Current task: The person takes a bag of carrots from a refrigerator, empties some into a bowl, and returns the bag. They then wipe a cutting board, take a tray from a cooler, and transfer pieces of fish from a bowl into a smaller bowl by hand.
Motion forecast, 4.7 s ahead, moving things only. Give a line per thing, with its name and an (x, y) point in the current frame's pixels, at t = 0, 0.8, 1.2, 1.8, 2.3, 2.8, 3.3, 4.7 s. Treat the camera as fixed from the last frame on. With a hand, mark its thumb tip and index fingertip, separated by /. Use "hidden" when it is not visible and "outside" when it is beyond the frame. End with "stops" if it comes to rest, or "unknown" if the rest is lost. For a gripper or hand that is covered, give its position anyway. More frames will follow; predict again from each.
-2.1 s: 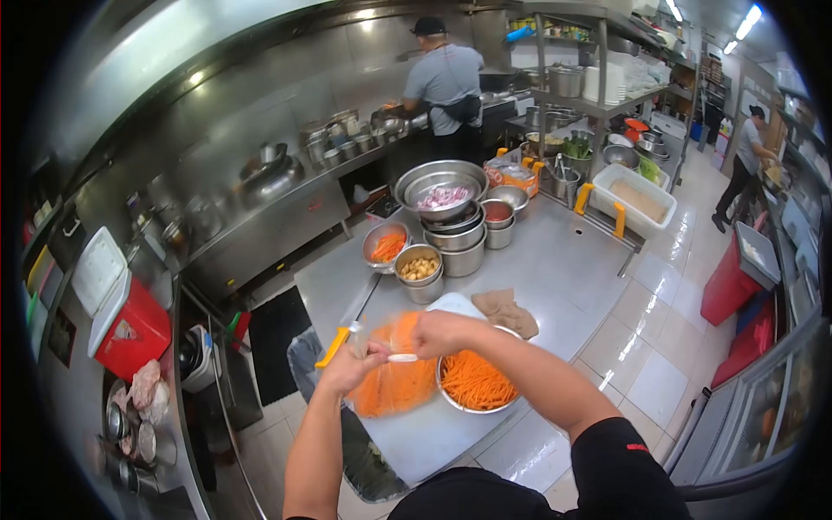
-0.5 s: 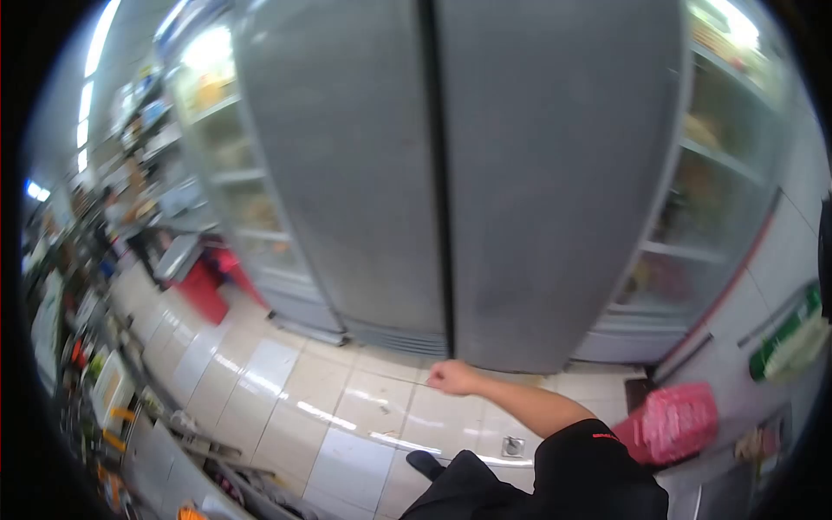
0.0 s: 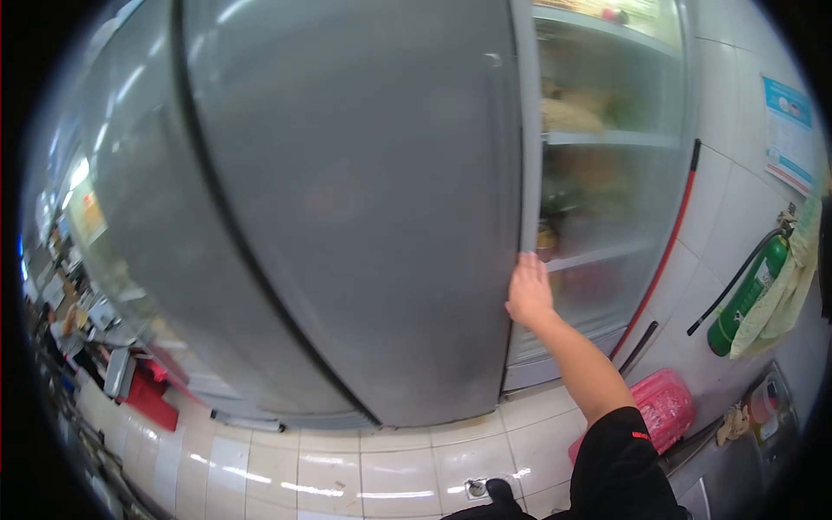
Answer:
plastic bag of shredded carrots: hidden (454, 393) (514, 341) (611, 174) (608, 170) (547, 177) (561, 158) hidden
glass refrigerator door: (597, 199) (604, 199) (738, 242) (738, 242) (738, 242) (738, 242) (738, 242) hidden

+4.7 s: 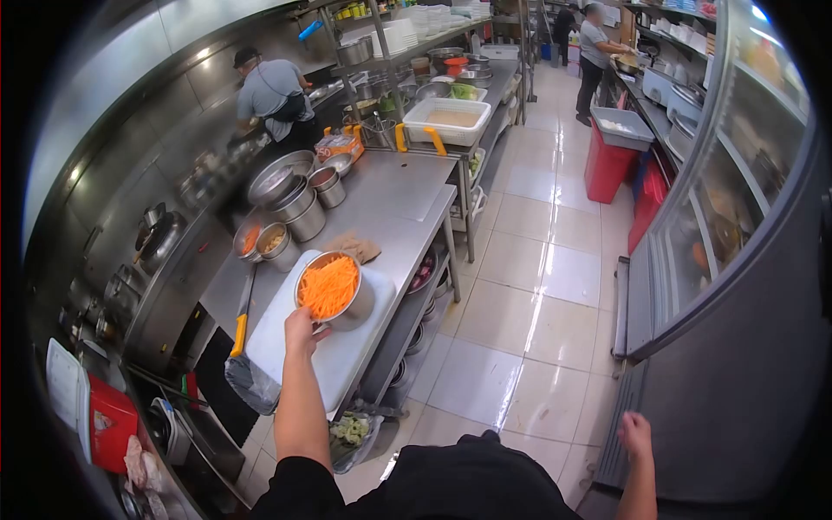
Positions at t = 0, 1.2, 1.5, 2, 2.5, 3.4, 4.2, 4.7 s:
steel pot of shredded carrots: (333, 290) (530, 147) (526, 127) (497, 118) (505, 105) (500, 99) hidden hidden
left hand: (311, 310)/(315, 308) (516, 160)/(516, 159) (515, 136)/(515, 137) (489, 127)/(487, 129) (497, 111)/(496, 114) (510, 157)/(507, 162) (494, 213)/(494, 225) (504, 280)/(510, 292)
right hand: (624, 416)/(622, 417) (635, 301)/(637, 310) (618, 179)/(621, 185) (598, 179)/(604, 188) (586, 150)/(591, 158) (581, 149)/(585, 156) (514, 115)/(512, 121) (473, 109)/(473, 114)

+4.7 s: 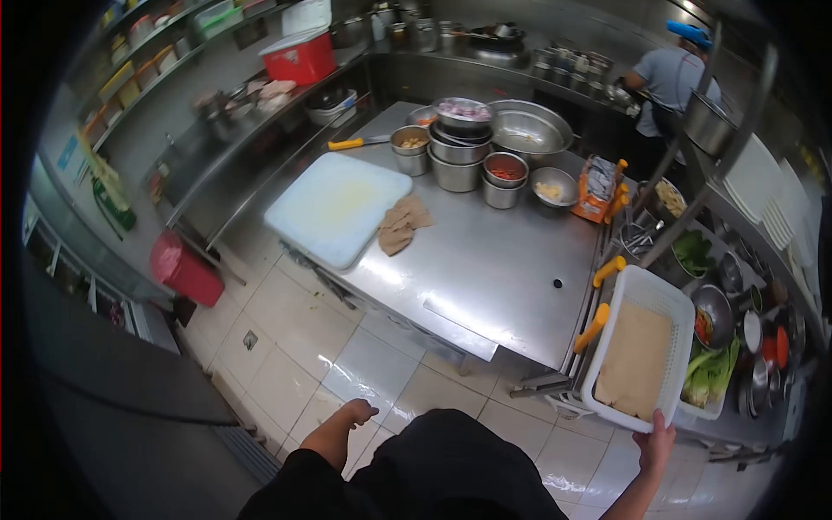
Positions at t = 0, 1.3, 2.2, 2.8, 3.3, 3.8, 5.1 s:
glass refrigerator door: (58, 214) (58, 214) (58, 214) (58, 214) (92, 201) hidden (207, 68)
brown wiping cloth: (404, 224) (356, 199) (411, 186) hidden hidden (431, 224) (431, 224)
left hand: (380, 414)/(370, 418) (252, 329)/(256, 333) (244, 213)/(247, 210) (226, 257)/(224, 266) (116, 218)/(112, 216) (139, 173)/(137, 175) (259, 66)/(258, 68)
right hand: (659, 410)/(657, 410) (357, 206)/(363, 195) (408, 195)/(420, 184) (381, 165)/(397, 160) (281, 113)/(287, 107) (289, 135)/(295, 132) (340, 80)/(344, 81)

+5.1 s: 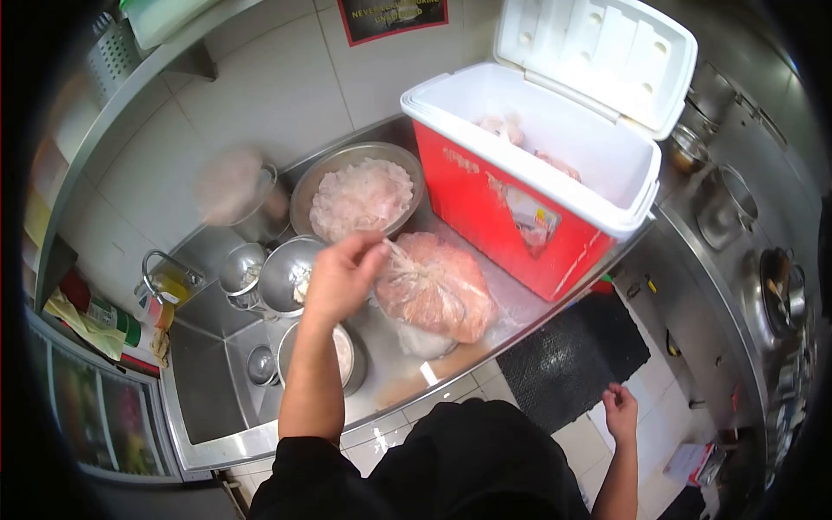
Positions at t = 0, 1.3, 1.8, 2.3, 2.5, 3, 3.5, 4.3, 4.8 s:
large metal tray: hidden (602, 180) (697, 151) (783, 329) (753, 442) hidden hidden hidden hidden
red cooler with white lid: (520, 188) (546, 193) (564, 188) (600, 203) (579, 220) (542, 470) hidden hidden hidden
left hand: (379, 249)/(376, 241) (538, 161)/(512, 129) (540, 153)/(534, 139) (558, 150)/(528, 158) (551, 144)/(525, 146) outside outside unknown
right hand: (605, 394)/(609, 388) (636, 204)/(632, 207) (721, 190)/(722, 187) (785, 392)/(787, 390) (734, 504)/(736, 502) unknown

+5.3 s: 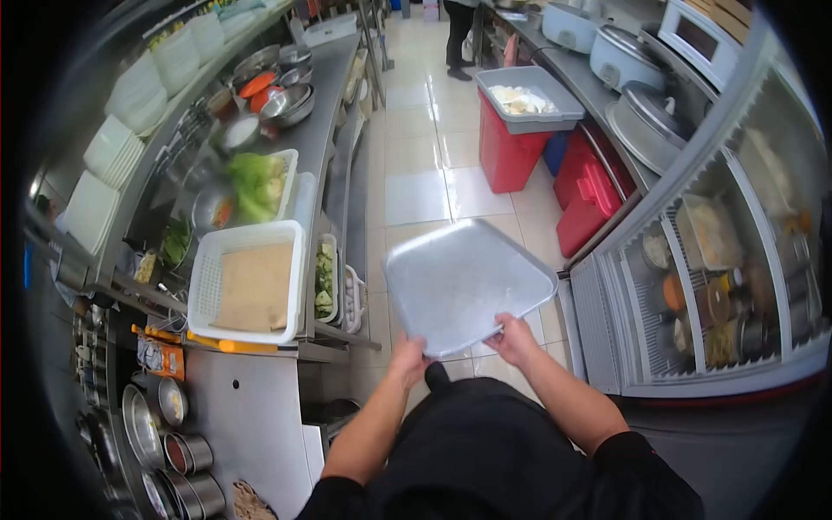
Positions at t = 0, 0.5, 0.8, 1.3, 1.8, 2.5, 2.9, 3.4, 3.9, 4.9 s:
large metal tray: (465, 286) (443, 183) (415, 163) (403, 144) (393, 149) (374, 161) (370, 154) (368, 148) stops
stack of white plastic baskets: hidden (358, 130) (358, 130) (358, 130) (358, 130) (354, 133) (356, 144) stops
left hand: (425, 341)/(423, 328) (397, 206)/(398, 198) (378, 185)/(377, 186) (372, 162)/(366, 168) (348, 167)/(351, 172) (359, 157)/(362, 158) (367, 171)/(370, 173) (356, 178)/(358, 182) (386, 160)/(376, 169) (444, 294)/(451, 301)
right hand: (498, 315)/(494, 310) (500, 187)/(493, 191) (462, 154)/(457, 157) (436, 140)/(433, 140) (423, 150)/(422, 149) (393, 165)/(394, 167) (371, 149)/(378, 163) (362, 143)/(367, 155) (390, 155)/(397, 163) (454, 26)/(453, 31)

